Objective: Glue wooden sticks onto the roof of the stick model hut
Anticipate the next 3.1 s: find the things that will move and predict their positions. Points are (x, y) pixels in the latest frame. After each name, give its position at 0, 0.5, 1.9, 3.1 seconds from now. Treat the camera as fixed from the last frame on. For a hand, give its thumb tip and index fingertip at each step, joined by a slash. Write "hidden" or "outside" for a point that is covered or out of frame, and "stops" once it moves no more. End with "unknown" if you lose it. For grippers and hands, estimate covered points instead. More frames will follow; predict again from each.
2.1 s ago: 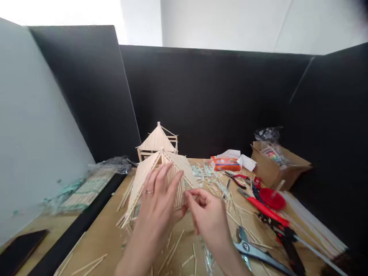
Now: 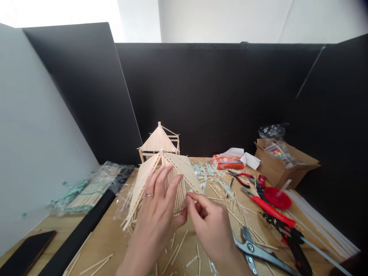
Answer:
short wooden stick: (186, 195) (187, 195) (185, 193) (199, 198)
left hand: (179, 197)/(183, 177) (180, 200)/(185, 178) (178, 197)/(178, 175) (191, 204)/(198, 182)
right hand: (190, 199)/(184, 198) (196, 204)/(186, 195) (189, 198)/(183, 205) (202, 207)/(194, 213)

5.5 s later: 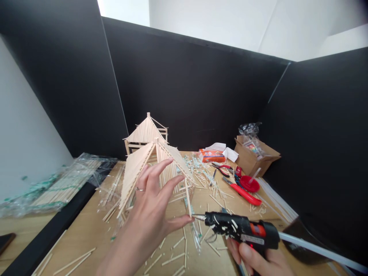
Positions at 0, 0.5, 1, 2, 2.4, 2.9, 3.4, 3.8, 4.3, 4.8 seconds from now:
short wooden stick: (188, 198) (188, 198) (188, 198) (190, 201) (192, 203) (193, 207) (194, 211) (193, 211) (191, 208) (186, 200)
black and red hot glue gun: hidden hidden hidden hidden (243, 216) (244, 210) (244, 204) (244, 207) (242, 213) (252, 207)
left hand: (184, 207)/(184, 180) (184, 209)/(184, 181) (185, 209)/(185, 180) (187, 212)/(188, 183) (186, 213)/(191, 184) (185, 216)/(190, 188) (190, 223)/(192, 190) (187, 222)/(191, 191) (186, 217)/(190, 188) (186, 212)/(182, 181)

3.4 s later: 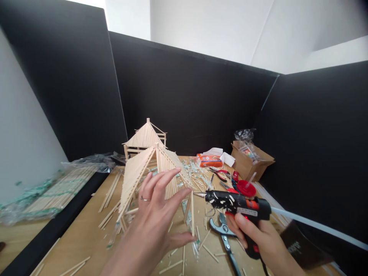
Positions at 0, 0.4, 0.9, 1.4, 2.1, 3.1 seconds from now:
short wooden stick: (193, 213) (193, 213) (190, 211) (186, 203) (179, 189) (175, 191)
black and red hot glue gun: (240, 205) (240, 208) (238, 215) (248, 209) (247, 204) (256, 187)
left hand: (189, 225)/(191, 193) (187, 225)/(190, 193) (185, 220)/(189, 191) (185, 215)/(182, 184) (178, 199)/(173, 172) (179, 207)/(166, 169)
right hand: (233, 212)/(237, 236) (234, 216)/(240, 239) (233, 224)/(242, 245) (238, 216)/(234, 228) (241, 208)/(244, 211) (180, 187)/(173, 193)

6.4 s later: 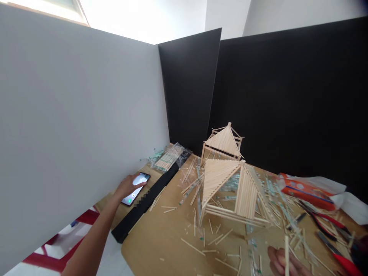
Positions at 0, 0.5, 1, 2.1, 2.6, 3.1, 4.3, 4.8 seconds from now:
black smartphone: (135, 189) (136, 188) (140, 185) (150, 193) stops
left hand: (144, 182)/(140, 174) (144, 183)/(139, 173) (147, 186)/(144, 175) (245, 204)/(237, 181) (243, 202)/(236, 181) stops

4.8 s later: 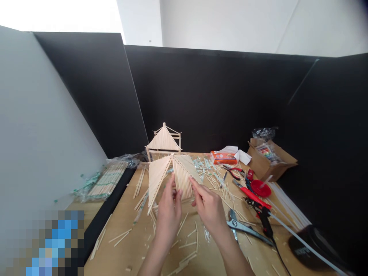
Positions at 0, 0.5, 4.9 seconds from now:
wooden stick hut with pyramid roof: (173, 182) (173, 182) (178, 188)
left hand: (179, 190)/(174, 175) (179, 190)/(173, 175) (186, 238)/(176, 214)
right hand: (198, 192)/(189, 178) (198, 192)/(190, 178) (220, 216)/(213, 208)

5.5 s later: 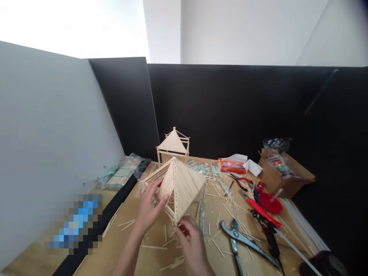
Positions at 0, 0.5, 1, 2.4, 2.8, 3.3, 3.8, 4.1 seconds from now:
wooden stick hut with pyramid roof: (175, 190) (174, 190) (175, 187) (175, 181) stops
short wooden stick: (184, 221) (184, 221) (184, 221) (184, 221) (184, 221) (184, 221) (179, 216) (186, 214)
left hand: (165, 194)/(163, 182) (165, 194)/(163, 183) (165, 198)/(164, 179) (174, 231)/(179, 228) (175, 229)/(179, 231) (174, 233)/(180, 231) (173, 223)/(178, 225) (171, 208)/(172, 201)
right hand: (177, 227)/(174, 227) (175, 229)/(171, 228) (181, 224)/(177, 224) (216, 222)/(214, 221) (209, 231)/(204, 231) (189, 231)/(186, 232) (183, 228)/(181, 229) (192, 226)/(189, 227)

